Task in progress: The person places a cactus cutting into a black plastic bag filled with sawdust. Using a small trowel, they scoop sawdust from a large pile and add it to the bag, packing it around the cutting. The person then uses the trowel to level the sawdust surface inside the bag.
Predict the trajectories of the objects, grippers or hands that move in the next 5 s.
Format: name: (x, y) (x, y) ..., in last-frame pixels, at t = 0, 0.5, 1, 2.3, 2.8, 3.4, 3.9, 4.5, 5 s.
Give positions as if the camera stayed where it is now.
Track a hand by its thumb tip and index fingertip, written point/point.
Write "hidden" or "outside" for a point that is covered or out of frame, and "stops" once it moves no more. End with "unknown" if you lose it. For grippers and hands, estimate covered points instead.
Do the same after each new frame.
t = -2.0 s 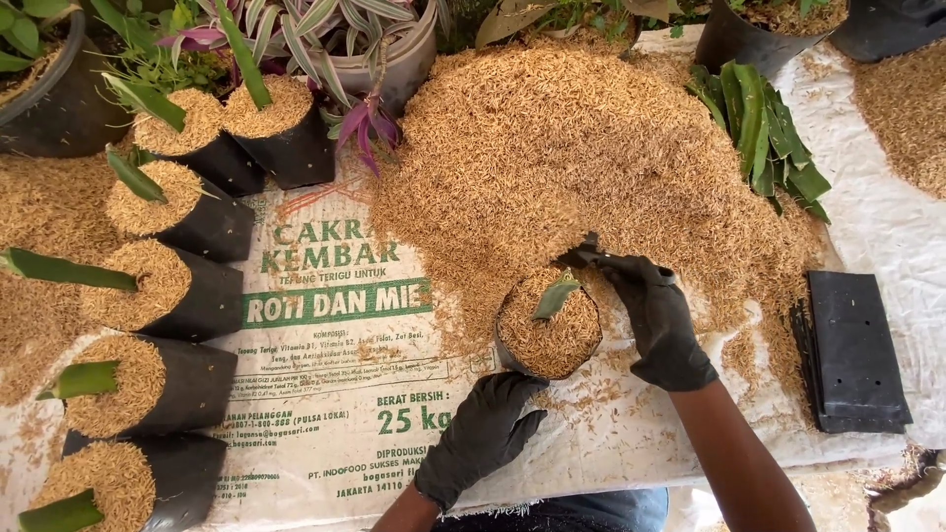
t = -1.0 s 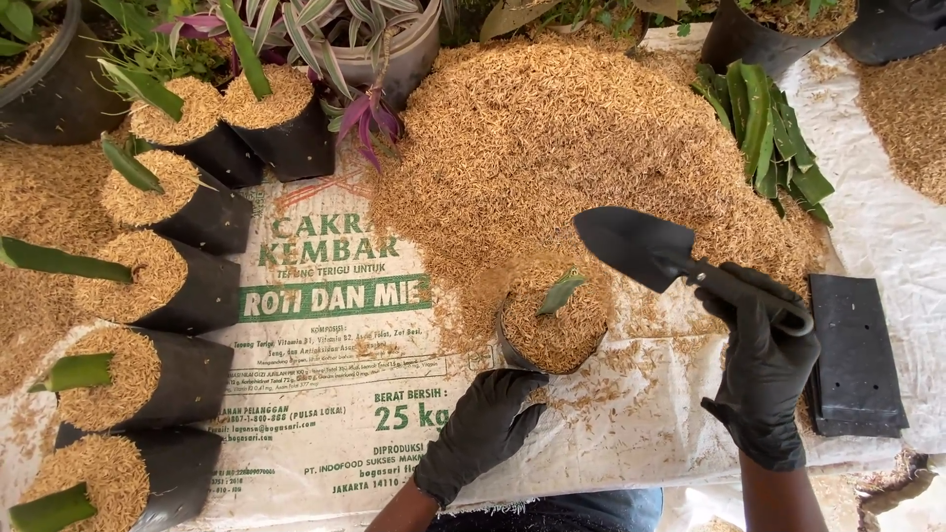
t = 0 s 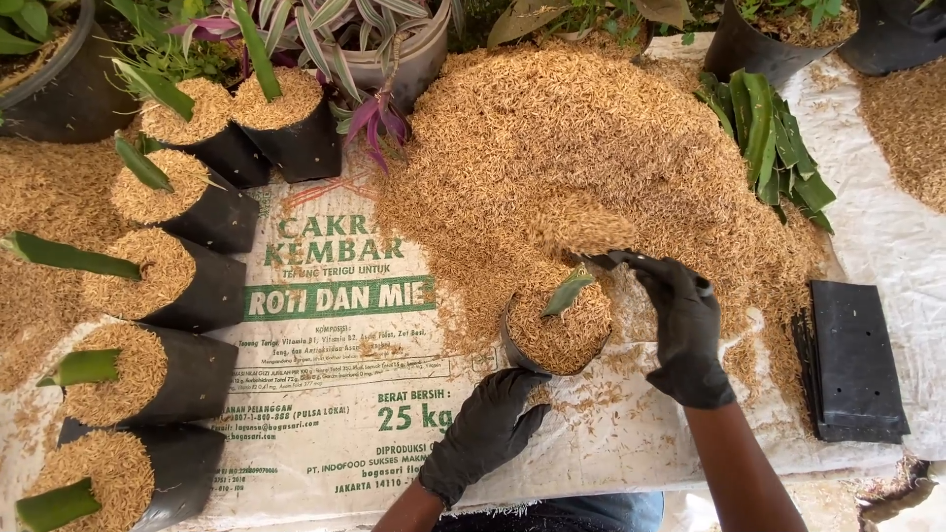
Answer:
black hand trowel: (615, 257) (704, 334) (632, 364) (675, 378) (681, 358) (693, 340) (656, 293) (615, 273) (674, 314)
left hand: (546, 408)/(545, 377) (546, 408)/(545, 380) (486, 386)/(484, 363) (558, 401)/(548, 344) (551, 389)/(534, 332) (555, 383)/(531, 316) (539, 373)/(508, 310) (544, 364)/(515, 299) (561, 354)/(547, 293)
right hand: (666, 268)/(663, 267) (793, 331)/(776, 334) (706, 341)/(687, 344) (770, 380)/(748, 377) (764, 368)/(746, 362) (781, 358)/(764, 355) (729, 294)/(726, 296) (691, 261)/(677, 258) (753, 320)/(745, 315)

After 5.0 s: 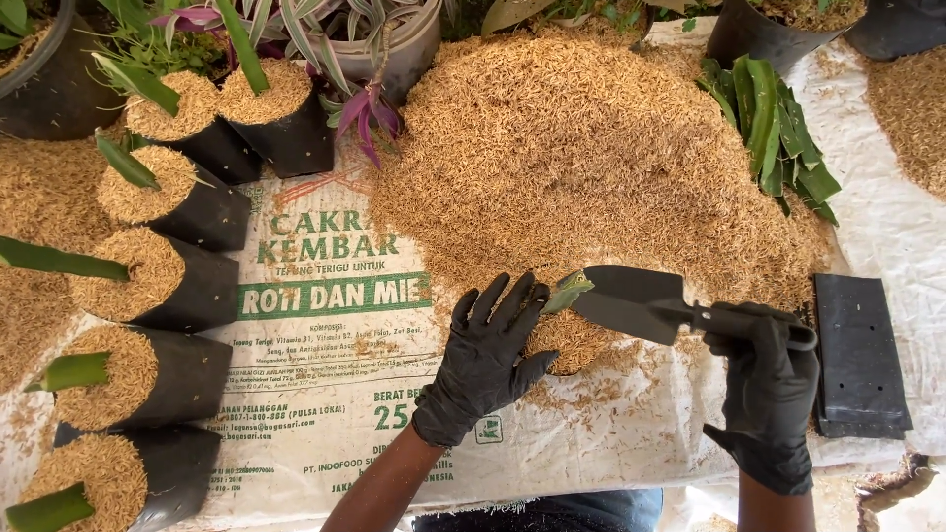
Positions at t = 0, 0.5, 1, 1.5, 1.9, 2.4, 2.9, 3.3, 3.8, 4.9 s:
black hand trowel: (674, 310) (685, 352) (663, 364) (657, 361) (689, 347) (667, 306) (634, 283) (643, 284) (679, 338) (656, 249)
left hand: (558, 353)/(544, 291) (557, 360)/(542, 294) (547, 373)/(529, 305) (548, 400)/(535, 324) (547, 394)/(526, 315) (549, 389)/(527, 315) (546, 387)/(523, 312) (547, 382)/(521, 307) (554, 372)/(529, 296) (543, 384)/(523, 319)
right hand: (755, 316)/(747, 312) (776, 367)/(754, 361) (754, 377)/(729, 371) (743, 377)/(723, 369) (774, 366)/(761, 356) (747, 313)/(733, 312) (715, 286)/(707, 278) (725, 286)/(718, 280) (764, 342)/(752, 339) (701, 259)/(690, 264)

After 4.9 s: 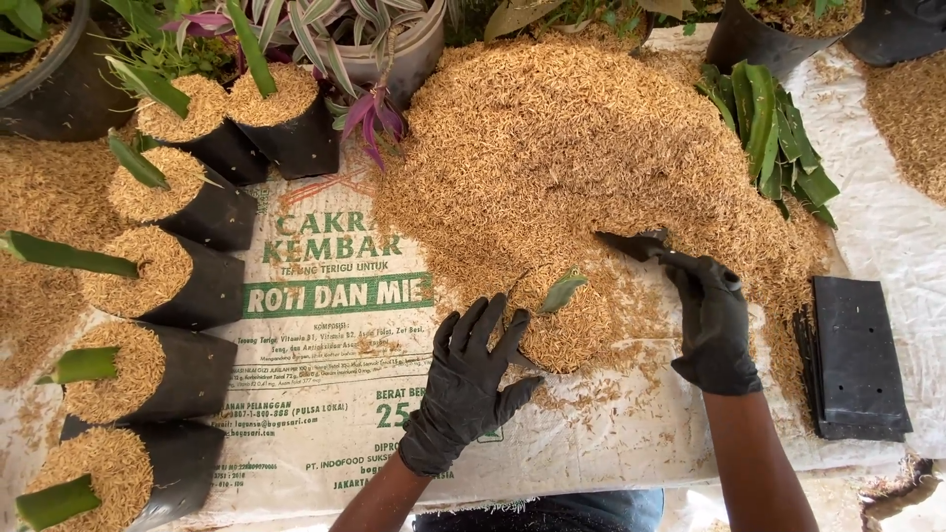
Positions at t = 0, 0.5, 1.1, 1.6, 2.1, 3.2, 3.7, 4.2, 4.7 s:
black hand trowel: (655, 250) (690, 288) (586, 373) (639, 379) (656, 378) (724, 353) (623, 266) (645, 260) (621, 268)
left hand: (542, 381)/(522, 316) (536, 382)/(518, 318) (473, 373)/(449, 317) (517, 361)/(503, 297) (538, 364)/(524, 291) (539, 398)/(536, 331) (534, 402)/(530, 336) (522, 396)/(518, 325) (531, 380)/(520, 308)
right hand: (699, 260)/(689, 265) (758, 319)/(763, 322) (668, 383)/(654, 390) (721, 403)/(702, 393) (723, 398)/(712, 397) (803, 381)/(789, 386) (672, 283)/(664, 283) (723, 282)/(717, 271) (708, 266)/(694, 261)

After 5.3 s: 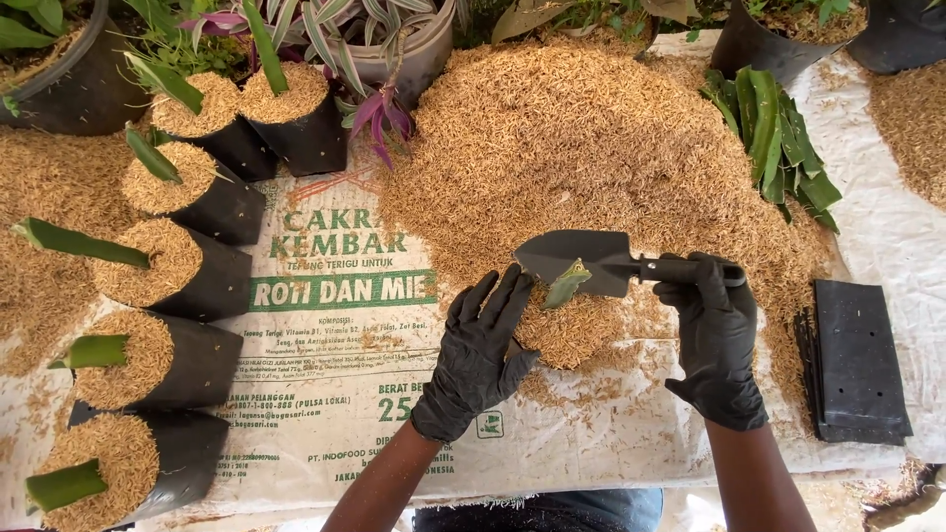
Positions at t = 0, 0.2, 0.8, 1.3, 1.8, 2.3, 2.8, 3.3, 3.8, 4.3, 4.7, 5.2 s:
black hand trowel: (622, 266) (641, 277) (675, 317) (679, 340) (651, 357) (644, 359) (686, 353) (689, 315) (636, 254) (711, 334) (663, 364) (666, 357)
left hand: (549, 354)/(532, 286) (555, 354)/(539, 287) (553, 360)/(541, 292) (549, 362)/(540, 296) (543, 368)/(531, 297) (539, 373)/(527, 305) (539, 367)/(528, 298) (542, 349)/(528, 281) (542, 343)/(529, 283) (535, 366)/(521, 300) (531, 388)/(516, 313) (529, 403)/(523, 330)
right hand: (708, 263)/(695, 260) (726, 279)/(715, 273) (762, 329)/(754, 324) (774, 357)/(761, 350) (736, 366)/(726, 358) (733, 370)/(722, 361) (776, 369)/(768, 366) (754, 321)/(754, 333) (694, 264)/(691, 271) (810, 351)/(789, 347) (768, 342)/(738, 353) (758, 357)/(735, 355)

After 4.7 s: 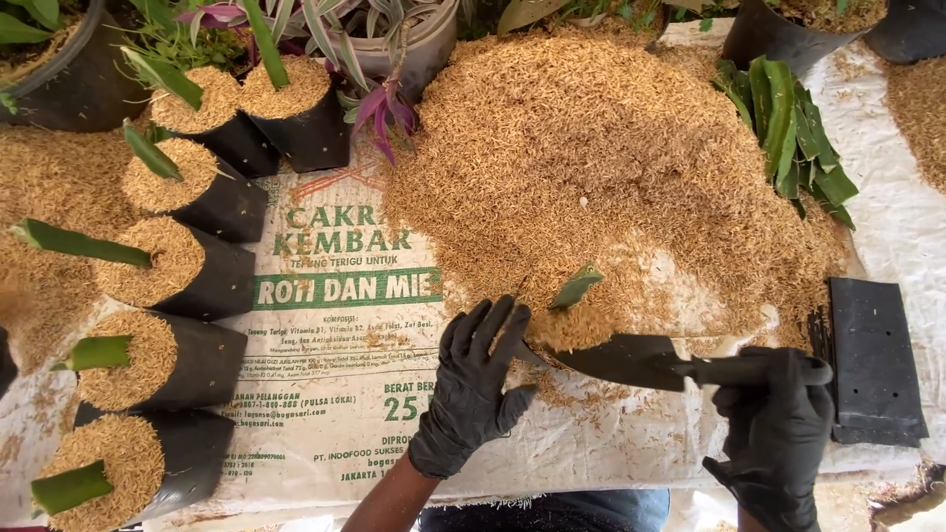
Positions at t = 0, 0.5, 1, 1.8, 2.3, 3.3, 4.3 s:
black hand trowel: (673, 365) (675, 357) (689, 369) (682, 341) (666, 367) (647, 411) (679, 281)
left hand: (537, 390)/(522, 314) (535, 406)/(529, 330) (545, 403)/(545, 335) (547, 396)/(542, 328) (540, 390)/(530, 318) (545, 385)/(536, 313) (556, 394)/(548, 329)
right hand: (782, 343)/(751, 355) (771, 358)/(746, 356) (779, 374)/(762, 370) (778, 358)/(760, 353) (754, 381)/(743, 384) (735, 474)/(723, 464) (735, 301)/(732, 310)

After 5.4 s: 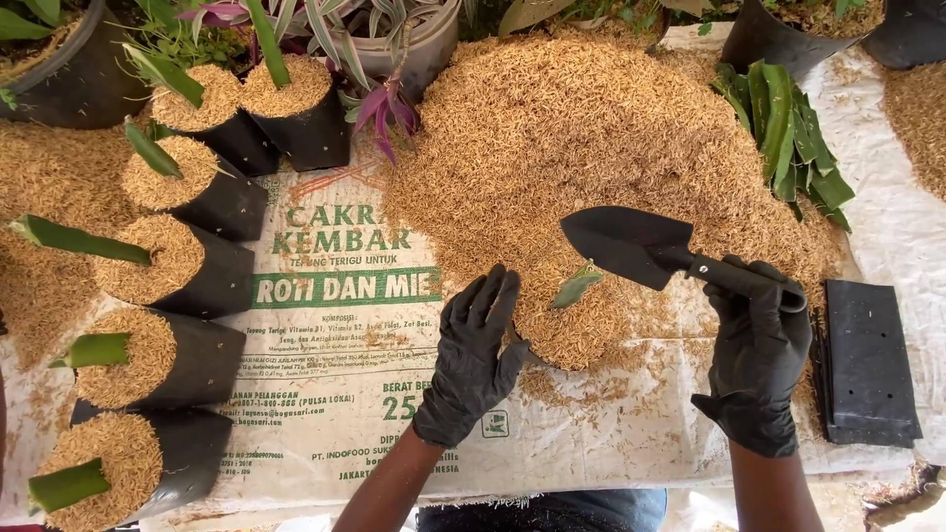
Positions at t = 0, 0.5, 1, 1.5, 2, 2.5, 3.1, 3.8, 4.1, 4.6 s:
black hand trowel: (673, 257) (698, 299) (675, 325) (660, 342) stops
black plastic bag with sawdust and cactus cutting: (568, 321) (568, 321) (568, 321) (568, 321) (568, 321) (568, 321) (549, 321) (321, 290) (306, 267) (278, 191)
left hand: (527, 350)/(513, 288) (555, 340)/(545, 266) (556, 358)/(547, 282) (557, 379)/(530, 301) (572, 413)/(559, 339) (568, 411)/(532, 333) (547, 376)/(492, 289) (366, 325)/(273, 307) (348, 302)/(267, 290) (326, 226)/(252, 232)
right hand: (764, 290)/(758, 271) (783, 316)/(774, 315) (737, 350)/(742, 356) (692, 378)/(702, 373) (664, 376)/(674, 359) (597, 379)/(631, 328) (550, 370)/(582, 298) (359, 319)/(342, 248) (364, 297)/(358, 240) (470, 358)/(462, 292)

